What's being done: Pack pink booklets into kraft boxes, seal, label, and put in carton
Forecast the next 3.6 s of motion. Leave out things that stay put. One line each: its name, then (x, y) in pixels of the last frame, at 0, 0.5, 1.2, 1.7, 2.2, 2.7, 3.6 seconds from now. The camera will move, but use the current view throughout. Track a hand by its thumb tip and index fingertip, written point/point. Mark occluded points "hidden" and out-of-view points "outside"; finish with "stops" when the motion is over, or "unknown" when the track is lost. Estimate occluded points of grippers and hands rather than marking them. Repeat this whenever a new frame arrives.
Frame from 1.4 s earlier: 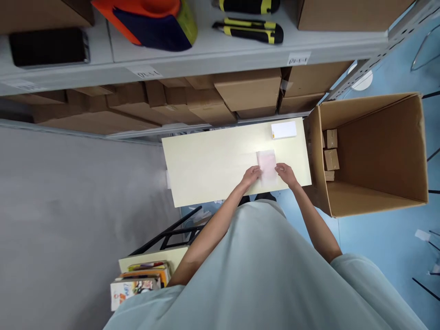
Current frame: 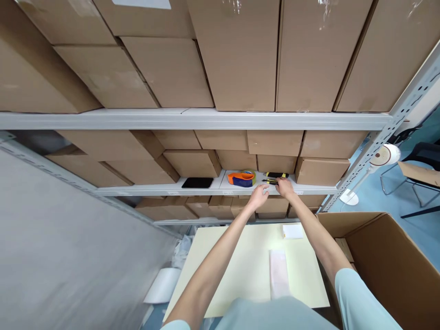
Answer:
yellow and black utility knife: (272, 182) (277, 202) (273, 262) (275, 268) (277, 299) (277, 329) (273, 185)
left hand: (267, 192)/(270, 188) (265, 216)/(269, 212) (265, 252)/(263, 257) (266, 252)/(263, 255) (266, 252)/(264, 255) (269, 256)/(265, 255) (270, 199)/(273, 193)
right hand: (278, 185)/(276, 182) (280, 208)/(280, 201) (276, 267)/(276, 257) (277, 276)/(277, 265) (279, 312)/(278, 297) outside/(280, 324) (279, 189)/(278, 185)

